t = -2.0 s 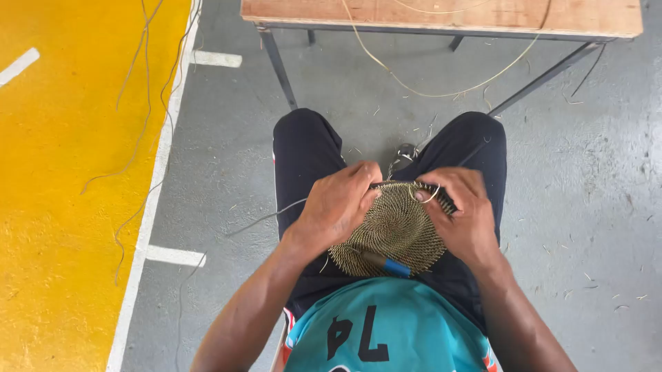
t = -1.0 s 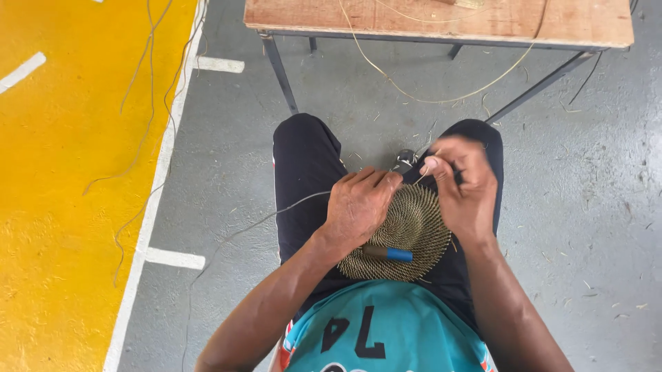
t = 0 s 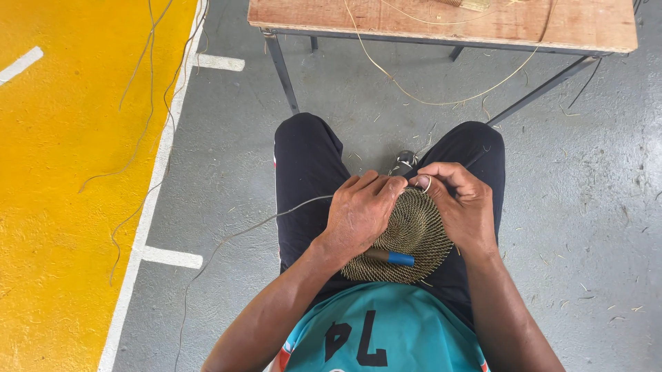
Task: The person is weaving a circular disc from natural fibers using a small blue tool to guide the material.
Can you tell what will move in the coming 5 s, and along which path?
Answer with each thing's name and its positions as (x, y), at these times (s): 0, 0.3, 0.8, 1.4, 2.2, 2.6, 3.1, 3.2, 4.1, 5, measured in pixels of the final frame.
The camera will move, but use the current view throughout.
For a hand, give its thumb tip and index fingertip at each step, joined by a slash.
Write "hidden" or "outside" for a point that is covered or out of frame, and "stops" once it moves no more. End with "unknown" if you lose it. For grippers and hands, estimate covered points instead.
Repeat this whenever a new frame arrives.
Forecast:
left hand: (400, 193)/(399, 183) (399, 192)/(404, 175) (396, 190)/(415, 170) (401, 187)/(396, 178) (410, 195)/(400, 185) (395, 190)/(399, 173) (394, 193)/(419, 167) (394, 195)/(418, 169) (397, 187)/(393, 187) (407, 192)/(394, 183)
right hand: (421, 181)/(420, 174) (423, 184)/(414, 180) (415, 194)/(414, 187) (412, 197)/(416, 192) (418, 176)/(416, 165) (419, 177)/(418, 167) (418, 183)/(410, 178) (418, 183)/(407, 179) (407, 198)/(409, 193) (408, 186)/(405, 167)

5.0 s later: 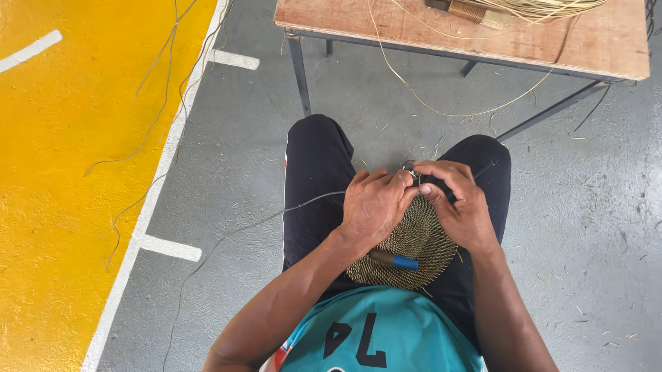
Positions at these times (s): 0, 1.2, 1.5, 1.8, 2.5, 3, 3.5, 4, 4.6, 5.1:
left hand: (417, 193)/(405, 184) (402, 196)/(412, 178) (404, 190)/(410, 177) (403, 188)/(411, 161) (398, 199)/(388, 189) (411, 191)/(399, 182) (411, 187)/(394, 183) (412, 187)/(405, 179) (419, 186)/(404, 179) (410, 191)/(404, 169)
right hand: (419, 188)/(417, 169) (419, 188)/(412, 179) (411, 195)/(416, 188) (410, 200)/(412, 190) (428, 197)/(430, 189) (426, 193)/(427, 184) (424, 193)/(423, 185) (427, 188)/(429, 183) (430, 177)/(422, 174) (421, 192)/(425, 181)

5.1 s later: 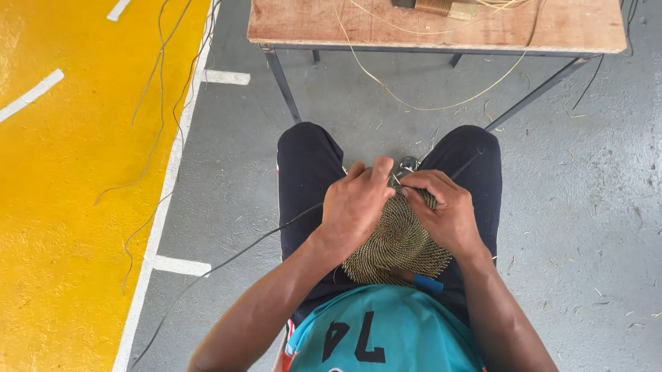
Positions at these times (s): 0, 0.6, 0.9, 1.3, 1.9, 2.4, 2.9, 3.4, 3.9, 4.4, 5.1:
blue-handled awl: (416, 279) (416, 279) (416, 279) (409, 258) (400, 229) (399, 230) (386, 211) stops
knife with wrapped wooden handle: (433, 5) (433, 5) (433, 5) (433, 5) (433, 5) (433, 5) (433, 5) (420, 10) (446, 2) (435, 47) (419, 114)
left hand: (394, 191)/(385, 171) (393, 188)/(390, 182) (385, 180)/(383, 177) (388, 183)/(387, 178) (387, 184)/(388, 177) (390, 186)/(389, 179) (385, 183)/(387, 180) (373, 183)/(381, 173) (378, 183)/(376, 177) (379, 185)/(376, 176) (369, 155)/(368, 147)
right hand: (405, 191)/(407, 181) (403, 178)/(401, 177) (415, 228)/(416, 215) (411, 258)/(415, 240) (395, 220)/(401, 208) (392, 215)/(403, 209) (403, 209)/(405, 195) (438, 19)/(432, 14) (445, 20)/outside (435, 27)/outside (410, 108)/(400, 97)

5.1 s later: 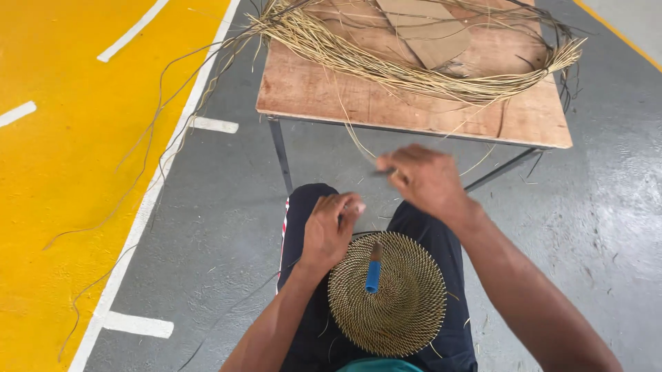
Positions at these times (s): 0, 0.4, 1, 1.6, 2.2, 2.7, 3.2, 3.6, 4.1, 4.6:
knife with wrapped wooden handle: (405, 175) (443, 196) (494, 152) (488, 145) (496, 216) (450, 241) (460, 243) (487, 232) (456, 246) (461, 242)
long pale fiber strand: (357, 141) (356, 167) (328, 156) (303, 165) (414, 223) (421, 229) (422, 247) (426, 244) (425, 247) (428, 249)
left hand: (358, 209)/(357, 200) (332, 155)/(333, 150) (171, 172)/(163, 176) (69, 265)/(77, 269) (413, 226)/(413, 227) (418, 230)/(421, 235) (427, 239)/(432, 254) (419, 241)/(419, 256) (425, 243)/(426, 257) (428, 247)/(427, 260)
right hand: (395, 167)/(386, 157) (416, 201)/(408, 192) (472, 147)/(475, 144) (464, 143)/(470, 135) (468, 205)/(463, 189) (450, 233)/(436, 225) (442, 242)/(443, 231) (472, 227)/(474, 218) (440, 243)/(435, 227) (446, 239)/(449, 227)

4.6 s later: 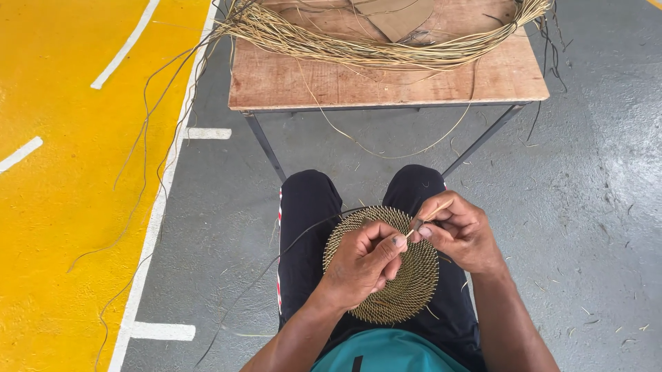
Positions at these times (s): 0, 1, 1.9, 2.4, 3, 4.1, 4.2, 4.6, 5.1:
knife with wrapped wooden handle: (434, 229) (415, 258) (422, 237) (429, 235) (417, 245) (377, 67) (375, 69) (380, 58) (380, 58)
long pale fiber strand: (402, 240) (386, 240) (312, 260) (313, 263) (302, 274) (256, 275) (254, 271) (272, 215) (317, 161)
left hand: (400, 237)/(402, 251) (392, 238)/(387, 240) (386, 237)/(380, 232) (389, 240)/(382, 237) (375, 229)/(370, 234) (326, 225)/(325, 225) (331, 220)/(329, 221) (344, 196)/(337, 195) (348, 217)/(345, 209)
right hand: (422, 228)/(424, 216) (403, 243)/(400, 235) (411, 220)/(406, 209) (421, 218)/(411, 212) (404, 226)/(395, 209) (384, 82)/(359, 66) (387, 89)/(367, 68) (361, 201)/(360, 194) (402, 196)/(397, 198)

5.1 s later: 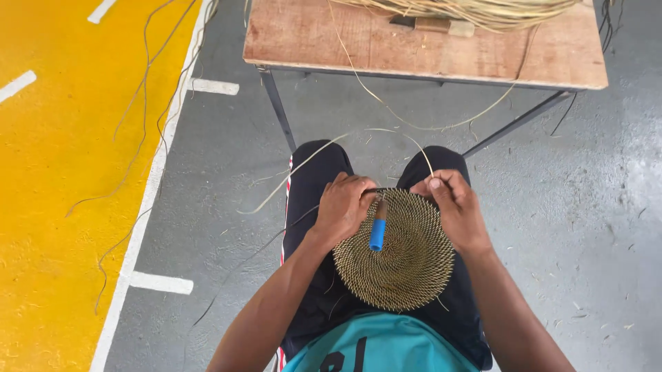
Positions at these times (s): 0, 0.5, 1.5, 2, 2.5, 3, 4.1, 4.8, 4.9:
long pale fiber strand: (346, 135) (337, 160) (379, 81) (393, 100) (417, 179) (440, 287) (457, 199) (448, 200) (445, 199)
left hand: (374, 197)/(371, 189) (383, 204)/(378, 195) (392, 215)/(386, 206) (396, 216)/(390, 208) (388, 212)/(396, 199) (390, 216)/(393, 208) (383, 220)/(390, 206) (388, 218)/(387, 208) (391, 217)/(387, 208)
right hand: (435, 181)/(429, 182) (413, 213)/(409, 211) (413, 194)/(410, 191) (416, 195)/(407, 199) (404, 215)/(405, 209) (456, 220)/(450, 206) (402, 200)/(400, 201) (402, 205)/(402, 203) (406, 201)/(402, 201)

